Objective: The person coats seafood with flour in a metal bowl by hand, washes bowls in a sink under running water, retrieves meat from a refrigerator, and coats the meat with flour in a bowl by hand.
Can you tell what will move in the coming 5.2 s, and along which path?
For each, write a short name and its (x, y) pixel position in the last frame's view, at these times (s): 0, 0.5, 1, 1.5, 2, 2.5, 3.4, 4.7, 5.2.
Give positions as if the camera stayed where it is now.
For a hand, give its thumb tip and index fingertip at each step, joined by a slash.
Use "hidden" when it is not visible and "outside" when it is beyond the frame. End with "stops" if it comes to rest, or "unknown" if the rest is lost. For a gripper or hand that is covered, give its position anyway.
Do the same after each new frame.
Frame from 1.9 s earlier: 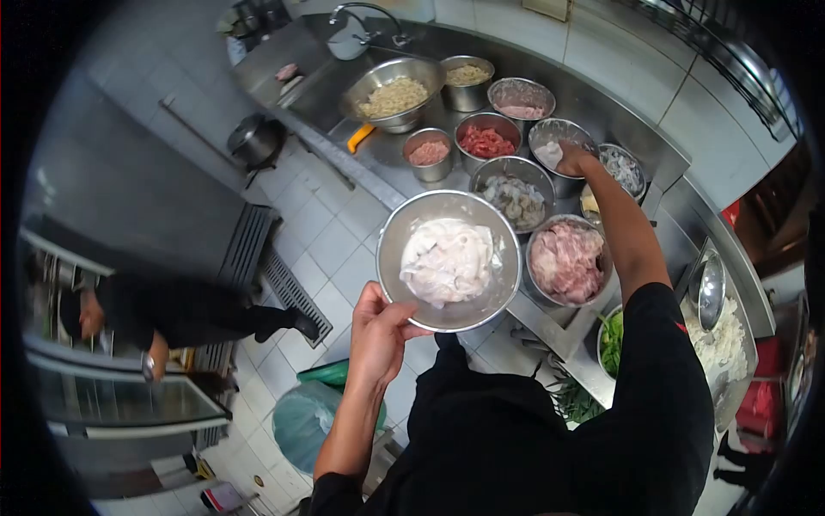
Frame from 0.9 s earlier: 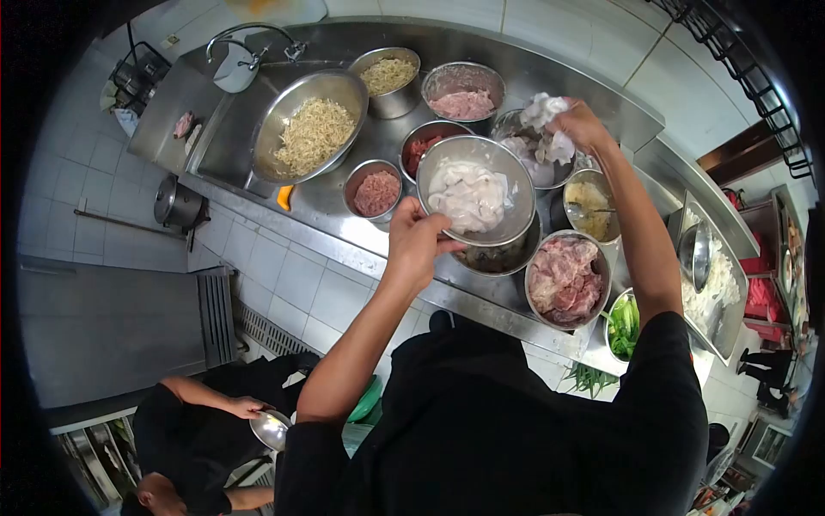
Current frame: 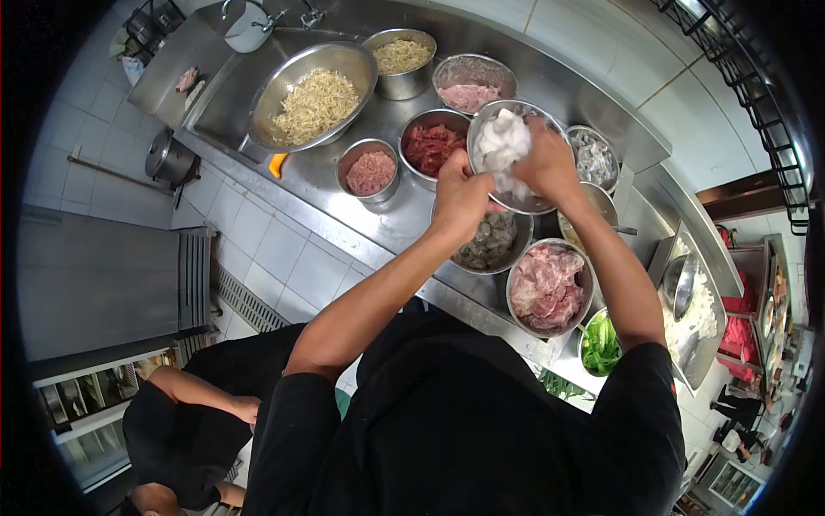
shallow metal mixing bowl: (518, 156) (512, 140) (481, 117) (428, 130) (391, 150) (298, 113) (206, 378) outside outside
bunch of white raw seafood pieces: (505, 142) (502, 138) (473, 112) (424, 122) (414, 145) (304, 104) (211, 364) outside outside
left hand: (493, 179)/(487, 166) (488, 163)/(484, 149) (453, 141)/(448, 129) (394, 146)/(406, 131) (366, 168)/(372, 155) (280, 143)/(278, 133) (224, 390)/(224, 398) outside outside
right hand: (517, 165)/(530, 131) (513, 153)/(528, 118) (480, 123)/(480, 100) (449, 127)/(448, 94) (445, 154)/(450, 119) (290, 130)/(319, 87) (206, 356)/(188, 360) outside outside

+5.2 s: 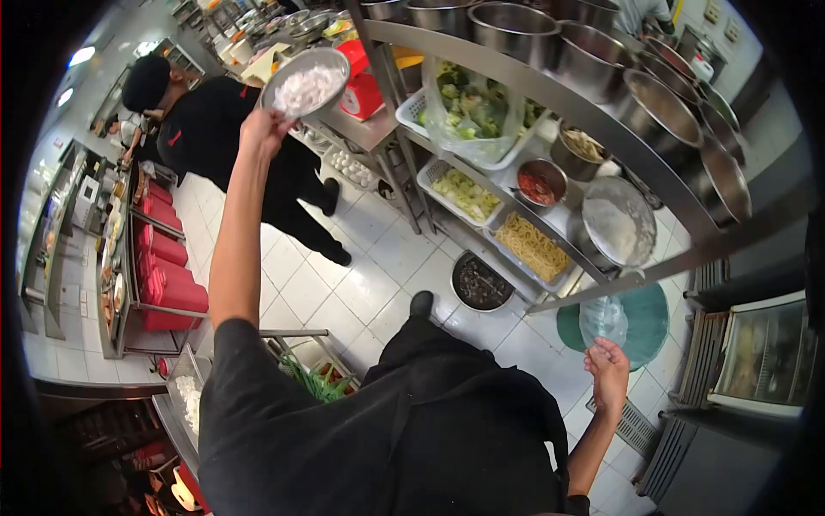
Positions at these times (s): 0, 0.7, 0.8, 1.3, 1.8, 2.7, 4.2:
shallow metal mixing bowl: (307, 85) (344, 54) (343, 54) (340, 44) (326, 156) (594, 356) (608, 420)
bunch of white raw seafood pieces: (307, 90) (344, 55) (343, 54) (340, 46) (329, 158) (594, 337) (615, 404)
left hand: (279, 113)/(280, 108) (329, 62)/(329, 64) (330, 60)/(330, 64) (322, 64)/(312, 66) (287, 166)/(296, 152) (569, 344)/(569, 332) (581, 410)/(590, 401)
right hand: (594, 348)/(595, 339) (492, 268)/(498, 262) (490, 264)/(497, 257) (562, 223)/(567, 221) (600, 209)/(609, 213) (586, 349)/(611, 343) (599, 415)/(623, 424)

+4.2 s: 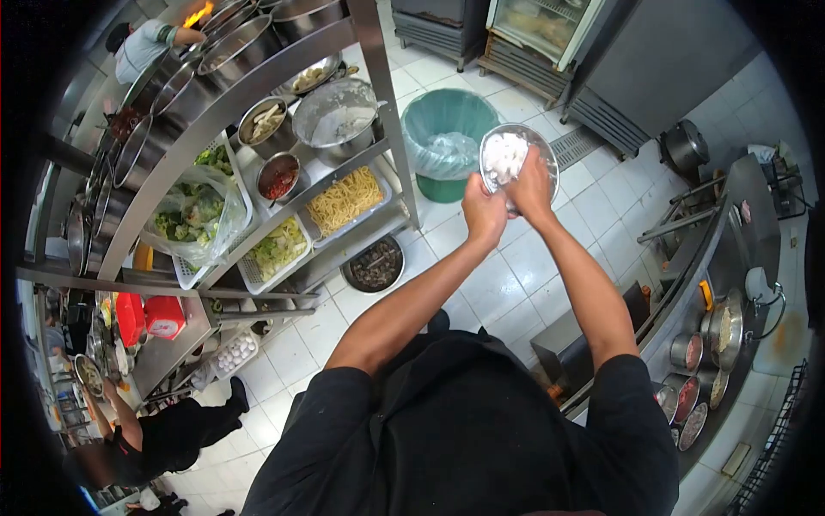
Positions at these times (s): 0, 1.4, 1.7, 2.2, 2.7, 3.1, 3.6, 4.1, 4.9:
shallow metal mixing bowl: (518, 166) (523, 183) (513, 193) (505, 184) (486, 169) (457, 175) (432, 222) (388, 208) (354, 211)
bunch of white raw seafood pieces: (507, 157) (515, 179) (505, 184) (489, 173) (482, 173) (452, 181) (427, 227) (383, 214) (351, 217)
translucent white squeeze bottle: hidden hidden hidden hidden hidden hidden hidden (94, 119) (273, 266)
left hand: (499, 193)/(492, 182) (494, 197)/(491, 182) (486, 210)/(483, 196) (485, 206)/(479, 191) (460, 190)/(455, 178) (341, 163)/(320, 138) unknown
right hand: (513, 176)/(530, 153) (511, 193)/(508, 156) (506, 184)/(502, 161) (510, 172)/(505, 150) (515, 146)/(506, 118) (492, 184)/(490, 184) (472, 238)/(471, 242) (437, 226)/(434, 236) (394, 224)/(394, 230)

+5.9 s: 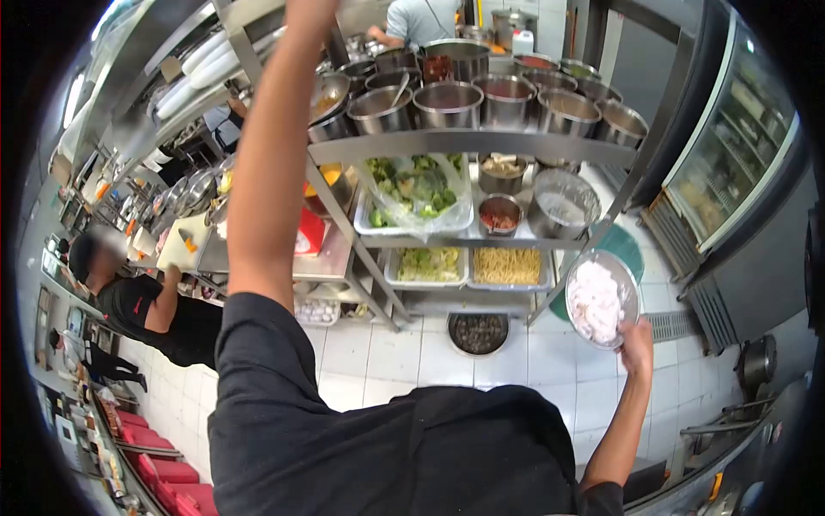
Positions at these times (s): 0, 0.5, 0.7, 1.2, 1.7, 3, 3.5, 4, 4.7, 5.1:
shallow metal mixing bowl: (602, 298) (578, 297) (579, 301) (607, 312) (614, 312) (596, 313) (589, 319) (590, 307) (593, 309) (585, 300)
bunch of white raw seafood pieces: (596, 299) (572, 300) (573, 294) (605, 300) (607, 307) (597, 304) (581, 318) (583, 298) (592, 303) (579, 301)
left hand: outside (551, 301)/(552, 295) (558, 311)/(561, 302) (587, 313)/(588, 305) (594, 316)/(592, 309) (576, 322)/(577, 314) (566, 325)/(569, 316) (569, 321)/(572, 310) (571, 323)/(575, 310) (562, 314)/(566, 302)
right hand: (622, 324)/(616, 319) (602, 301)/(600, 290) (574, 311)/(594, 279) (627, 298)/(630, 281) (608, 325)/(616, 298) (617, 297)/(622, 281) (582, 326)/(580, 310) (600, 301)/(611, 275) (614, 301)/(619, 282) (601, 313)/(606, 286)

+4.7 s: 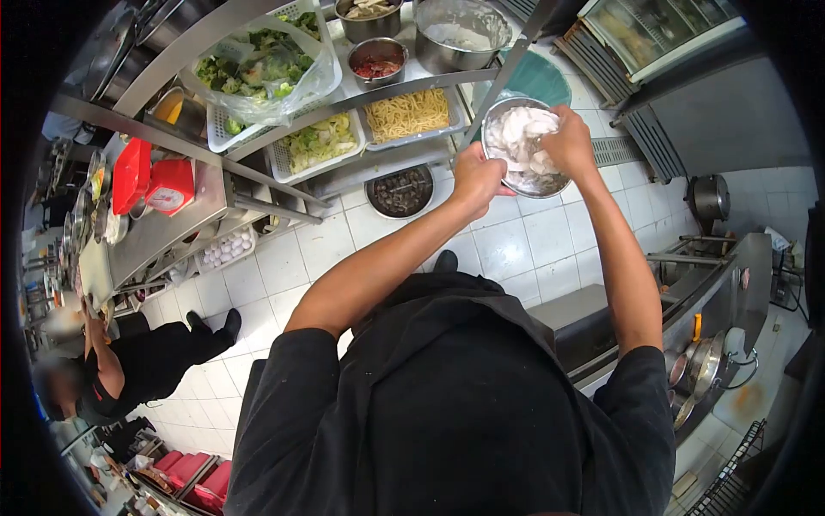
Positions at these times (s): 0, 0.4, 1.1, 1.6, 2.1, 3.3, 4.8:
shallow metal mixing bowl: (528, 147) (515, 138) (538, 145) (524, 133) (494, 136) (505, 124) (560, 182)
bunch of white raw seafood pieces: (525, 139) (507, 140) (528, 131) (530, 122) (483, 132) (519, 108) (554, 178)
left hand: (503, 169)/(505, 151) (488, 160)/(490, 143) (503, 164)/(507, 151) (496, 157)/(497, 140) (472, 159)/(475, 145) (477, 147)/(478, 132) (531, 191)/(538, 179)
right hand: (553, 135)/(554, 112) (541, 151)/(540, 117) (548, 137)/(543, 110) (558, 113)/(553, 82) (506, 141)/(507, 114) (535, 106)/(533, 83) (561, 196)/(560, 168)

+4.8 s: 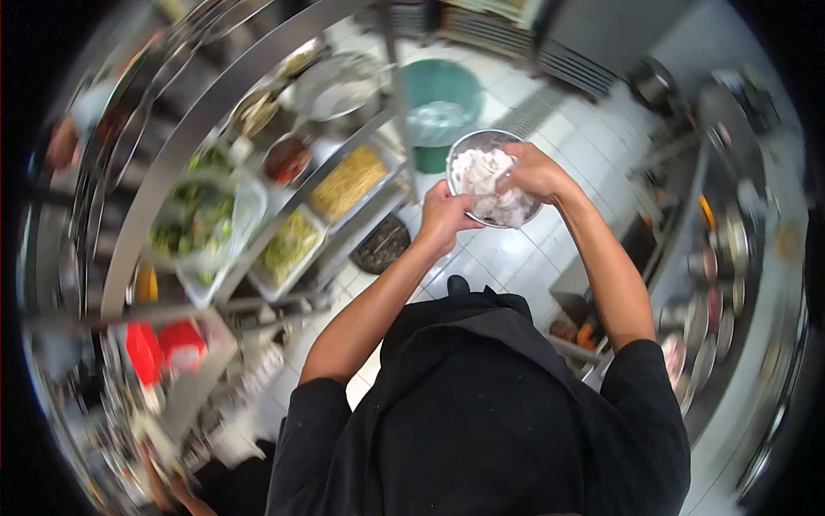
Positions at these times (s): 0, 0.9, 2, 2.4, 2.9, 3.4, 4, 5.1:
shallow metal mixing bowl: (495, 178) outside outside outside outside outside (135, 499) hidden
bunch of white raw seafood pieces: (487, 178) outside outside outside outside outside (135, 499) hidden
left hand: (473, 203)/(475, 187) (515, 511)/(528, 508) outside outside outside outside outside outside
right hand: (502, 191)/(489, 165) outside outside outside outside outside (133, 497)/(132, 496) (113, 450)/(114, 448)

